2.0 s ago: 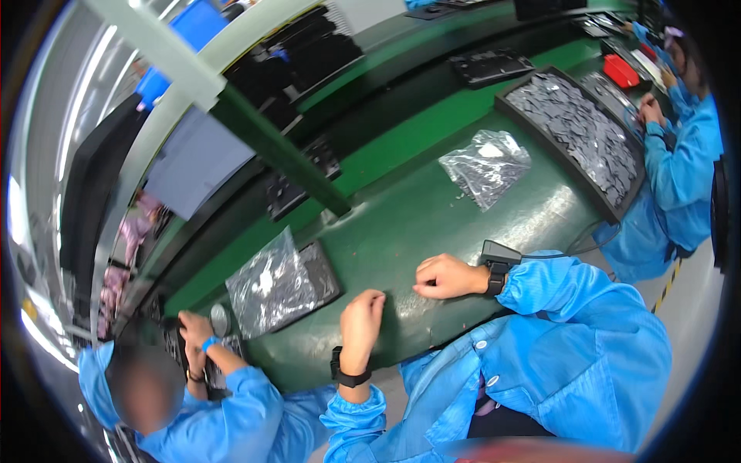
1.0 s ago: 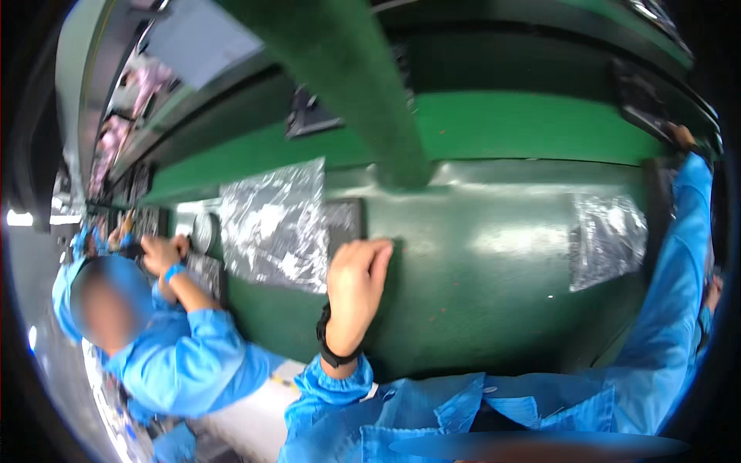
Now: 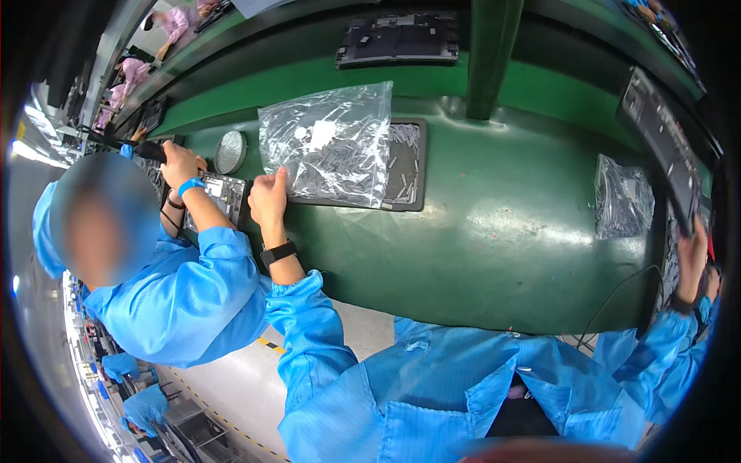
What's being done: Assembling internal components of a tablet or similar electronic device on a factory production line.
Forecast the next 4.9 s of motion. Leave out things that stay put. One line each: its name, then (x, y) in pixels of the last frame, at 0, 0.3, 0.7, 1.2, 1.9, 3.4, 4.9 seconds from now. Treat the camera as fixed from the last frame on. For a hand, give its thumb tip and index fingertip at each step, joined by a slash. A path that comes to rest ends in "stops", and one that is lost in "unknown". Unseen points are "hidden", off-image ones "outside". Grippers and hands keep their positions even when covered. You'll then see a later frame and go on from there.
open gray tablet chassis: (663, 145) (590, 222) (548, 215) (548, 215) (527, 229) stops
large clear plastic bag with white label: (328, 145) (325, 140) (312, 126) (315, 136) (322, 133) stops
small gray cover plate: hidden hidden hidden hidden hidden (567, 189) (556, 207)
left hand: (275, 169)/(267, 185) (262, 152)/(273, 152) (249, 148)/(252, 132) (254, 156)/(254, 147) (363, 190)/(340, 164) (528, 182)/(531, 170) (460, 240)/(461, 207)
right hand: (692, 218)/(692, 207) (640, 283)/(636, 264) (585, 287)/(584, 266) (571, 293)/(571, 274) (543, 328)/(533, 317) (568, 184)/(570, 179) (578, 174)/(576, 170)

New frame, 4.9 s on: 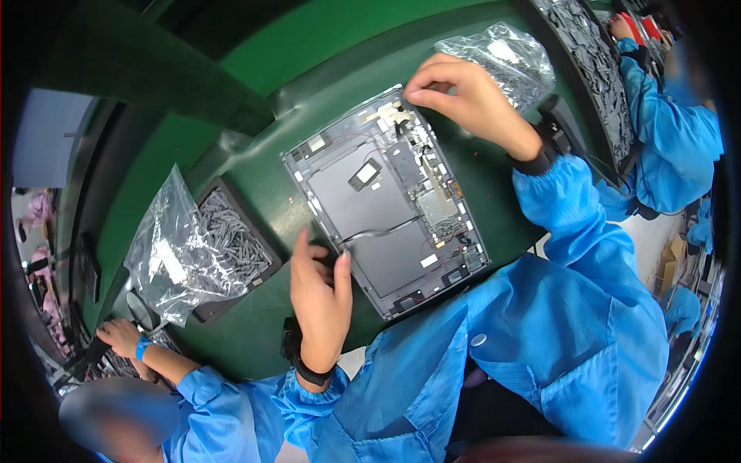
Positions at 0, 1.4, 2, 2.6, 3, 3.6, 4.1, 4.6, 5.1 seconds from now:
thin gray strip: hidden hidden hidden hidden hidden (275, 236) (342, 128) (371, 104) (374, 105)
right hand: (413, 95)/(409, 90) (398, 94)/(397, 84) (407, 100)/(404, 88) (404, 99)/(399, 86) (414, 95)/(406, 82) (399, 140)/(382, 123) (405, 73)/(386, 68) (395, 101)/(393, 93) (391, 98)/(392, 90)

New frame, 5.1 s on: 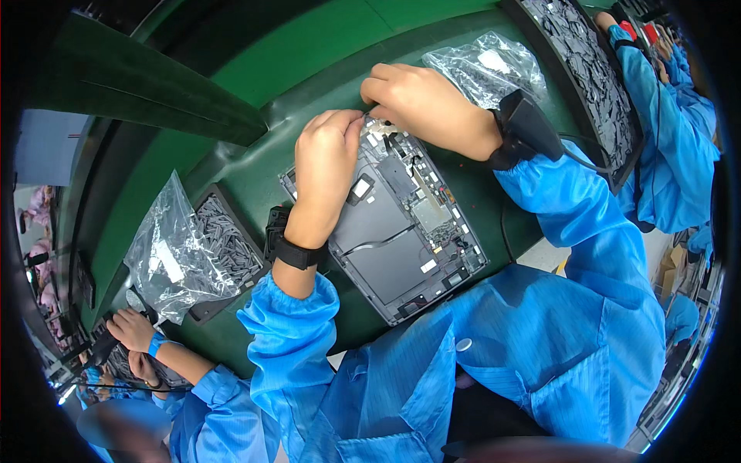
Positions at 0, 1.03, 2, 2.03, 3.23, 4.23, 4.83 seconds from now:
open gray tablet chassis: (388, 222) (388, 222) (388, 222) (388, 222) (388, 222) (388, 222) (391, 207)
small gray cover plate: (394, 176) (394, 176) (385, 126) (384, 126) (380, 123) hidden hidden
left hand: (358, 122)/(356, 115) (358, 126)/(353, 122) (370, 123)/(363, 112) (369, 121)/(362, 111) (355, 125)/(360, 114) outside (361, 260)/(330, 231)
right hand: (384, 111)/(385, 103) (384, 116)/(384, 108) (419, 160)/(398, 149) (420, 157)/(399, 146) (411, 161)/(388, 136) (478, 192)/(475, 174) (447, 224)/(454, 186)

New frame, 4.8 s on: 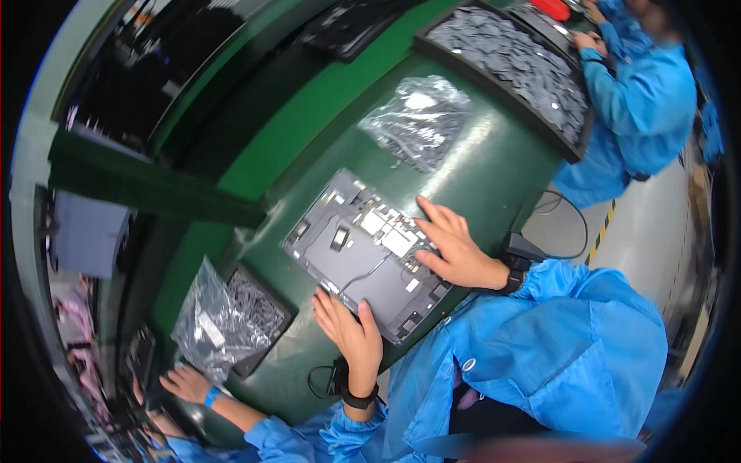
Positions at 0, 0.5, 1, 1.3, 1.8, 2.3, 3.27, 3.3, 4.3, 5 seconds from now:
open gray tablet chassis: (368, 255) (375, 263) (366, 264) (352, 233) (282, 159) (237, 156) (210, 196) stops
open gray tablet chassis: (353, 23) (353, 23) (353, 23) (353, 23) (353, 23) (353, 23) (319, 62) (313, 66) (377, 262) (376, 262)
small gray cover plate: hidden hidden hidden hidden hidden hidden hidden hidden (347, 186) (376, 233)
left hand: (362, 304)/(330, 288) (353, 309)/(343, 291) (361, 312)/(350, 292) (343, 278)/(336, 256) (305, 173)/(297, 166) (300, 182)/(295, 180) (306, 221)/(307, 210) (312, 220)/(314, 210) (349, 291)/(338, 267) (269, 320)/(262, 313)
right hand: (421, 254)/(416, 220) (383, 201)/(377, 188) (341, 202)/(331, 197) (353, 136)/(335, 154) (366, 131)/(353, 122) (272, 113)/(264, 115) (350, 26)/(354, 26) (339, 33)/(344, 34) (419, 179)/(403, 164) (378, 223)/(369, 219)

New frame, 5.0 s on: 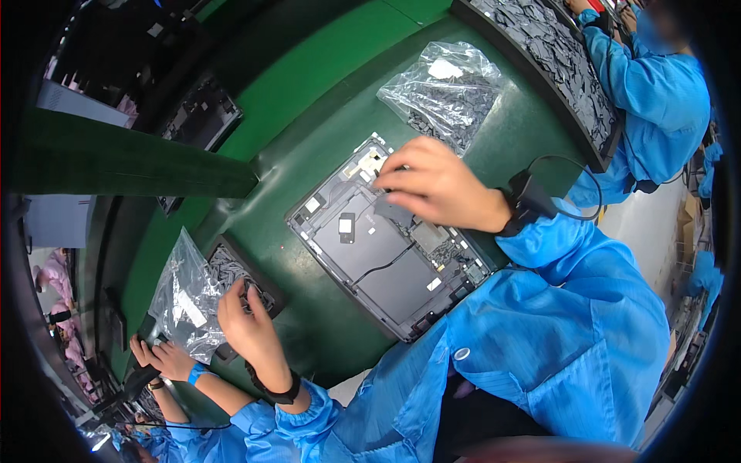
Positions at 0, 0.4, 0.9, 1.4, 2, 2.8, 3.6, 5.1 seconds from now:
small gray cover plate: (393, 208) (377, 213) stops
thin gray strip: hidden hidden hidden (229, 287) (355, 246) (356, 218) (355, 153) hidden
left hand: (250, 291)/(242, 283) (247, 297)/(239, 289) (246, 288)/(243, 290) (230, 290)/(227, 288) (350, 258)/(347, 247) (352, 231)/(329, 204) (343, 162)/(341, 153) (359, 228)/(354, 218)
right hand: (394, 196)/(385, 190) (428, 143)/(425, 137) (418, 140)/(420, 135) (383, 147)/(385, 143) (383, 142)/(380, 131) (368, 209)/(356, 201) (371, 150)/(373, 140) (396, 216)/(394, 197)

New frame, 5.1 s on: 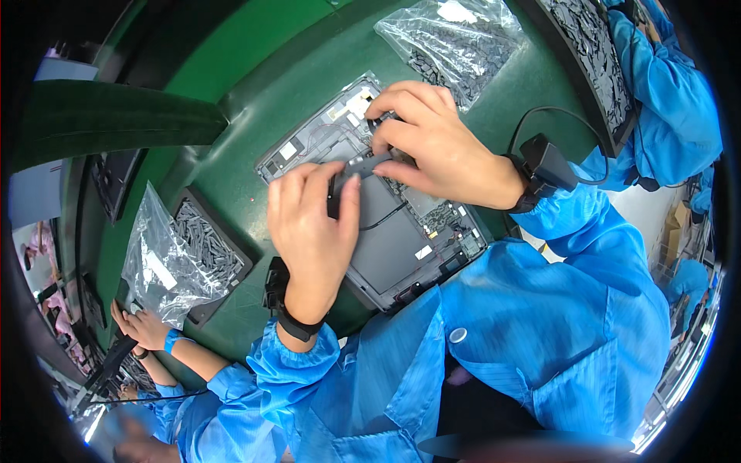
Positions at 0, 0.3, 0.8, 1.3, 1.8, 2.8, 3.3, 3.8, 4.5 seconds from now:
open gray tablet chassis: (380, 203) (380, 203) (380, 203) (380, 203) (380, 203) outside outside stops
small gray cover plate: (364, 169) (367, 144) (364, 100) (360, 95) (353, 98) hidden hidden hidden hidden
left hand: (344, 181)/(338, 170) (350, 129)/(350, 117) (335, 103)/(339, 89) (334, 100)/(336, 89) (318, 135)/(301, 96) (313, 64)/(337, 54) (289, 445)/(199, 48) unknown
right hand: (388, 170)/(388, 148) (409, 157)/(389, 146) (392, 126)/(376, 116) (388, 122)/(374, 112) (398, 152)/(376, 120) outside outside outside outside

